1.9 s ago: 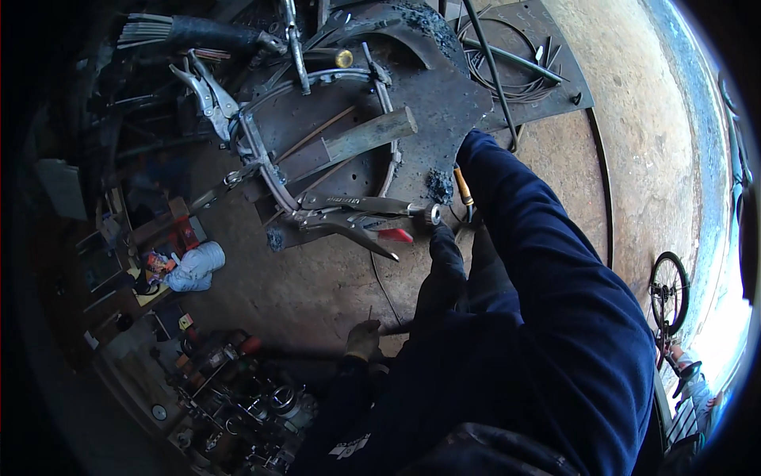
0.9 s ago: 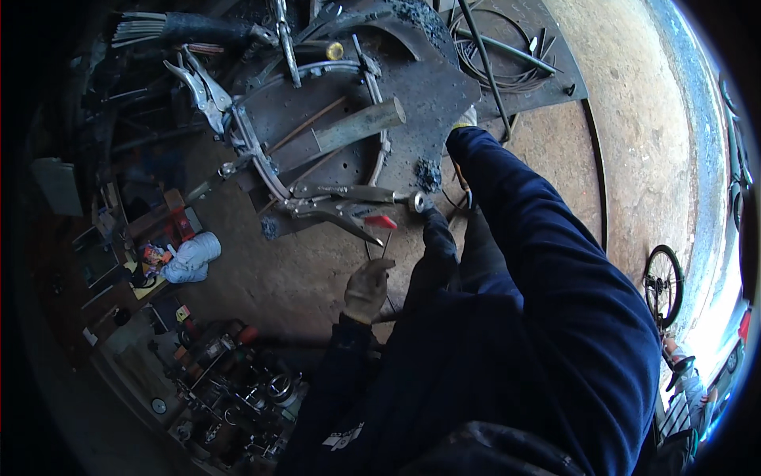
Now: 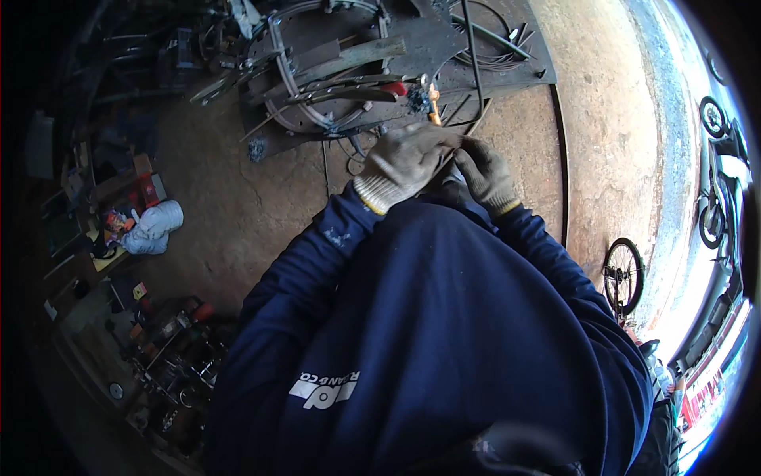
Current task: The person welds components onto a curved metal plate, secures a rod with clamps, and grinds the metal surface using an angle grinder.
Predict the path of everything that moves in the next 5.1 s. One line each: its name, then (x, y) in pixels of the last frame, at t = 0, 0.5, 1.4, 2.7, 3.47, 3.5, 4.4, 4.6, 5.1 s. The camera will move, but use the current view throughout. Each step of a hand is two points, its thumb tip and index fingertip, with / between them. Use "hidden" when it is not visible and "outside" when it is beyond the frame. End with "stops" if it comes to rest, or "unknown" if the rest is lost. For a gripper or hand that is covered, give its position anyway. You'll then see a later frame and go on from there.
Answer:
thin curved metal rod: (449, 152) (426, 155) hidden hidden hidden hidden (342, 105) (347, 104) (349, 104)
left hand: (441, 142)/(453, 140) (410, 156)/(421, 145) (464, 138)/(471, 128) (251, 182)/(264, 166) (365, 63)/(384, 51) (367, 65)/(384, 52) (347, 64)/(365, 65) (351, 60)/(364, 59) (350, 67)/(361, 67)
right hand: (453, 157)/(458, 140) (442, 143)/(445, 141) (445, 155)/(445, 145) (349, 110)/(360, 103) (343, 114)/(353, 100) (343, 114)/(353, 101) (381, 142)/(389, 128) (371, 145)/(379, 132) (338, 130)/(353, 118)

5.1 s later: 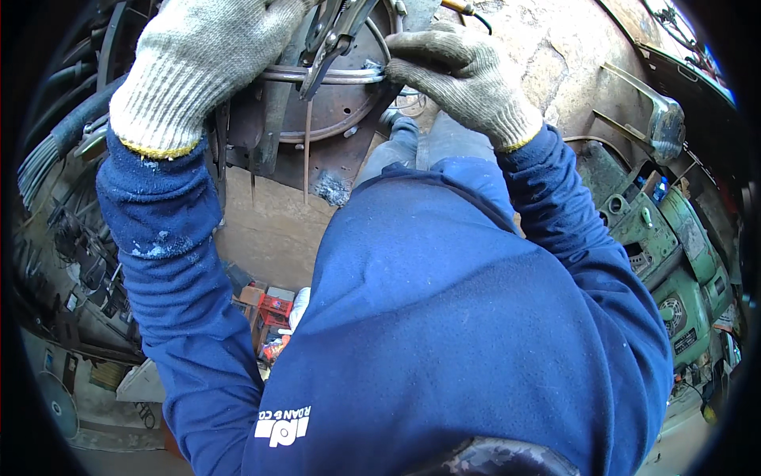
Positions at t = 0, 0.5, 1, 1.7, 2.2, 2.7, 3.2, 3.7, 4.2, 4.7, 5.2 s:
thin curved metal rod: (373, 30) (372, 30) (378, 34) (381, 52) outside outside outside outside outside outside (375, 31)
left hand: outside outside outside outside outside (311, 16)/outside outside outside (309, 6)/outside outside outside
right hand: (393, 75)/(388, 49) (397, 61)/(387, 45) (450, 66)/(443, 48) (416, 79)/(420, 56) (401, 68)/(415, 50) (396, 79)/(414, 63) (391, 78)/(411, 62) (384, 71)/(407, 63) (389, 71)/(410, 63) (411, 47)/(408, 56) (382, 65)/(409, 57)

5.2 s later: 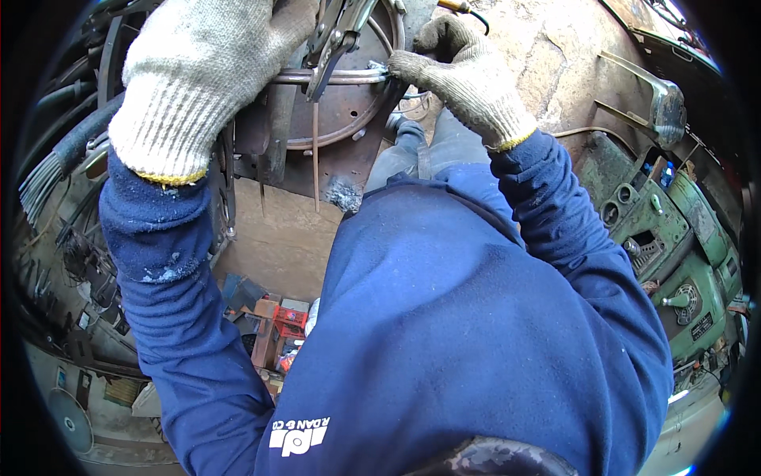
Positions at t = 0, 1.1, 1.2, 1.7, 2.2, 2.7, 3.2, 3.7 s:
thin curved metal rod: (376, 29) (383, 57) (394, 54) (362, 22) (359, 24) (356, 26) outside hidden
orange welding electrode holder: (452, 5) (452, 5) (452, 5) (452, 5) (452, 5) (452, 5) outside outside
left hand: outside (347, 1)/outside outside outside outside outside outside unknown
right hand: (385, 65)/(410, 56) (481, 112)/(476, 114) (482, 116)/(478, 119) (498, 91)/(494, 94) (523, 18)/(520, 23) (506, 28)/(505, 36) (431, 15)/outside (423, 18)/(421, 10)

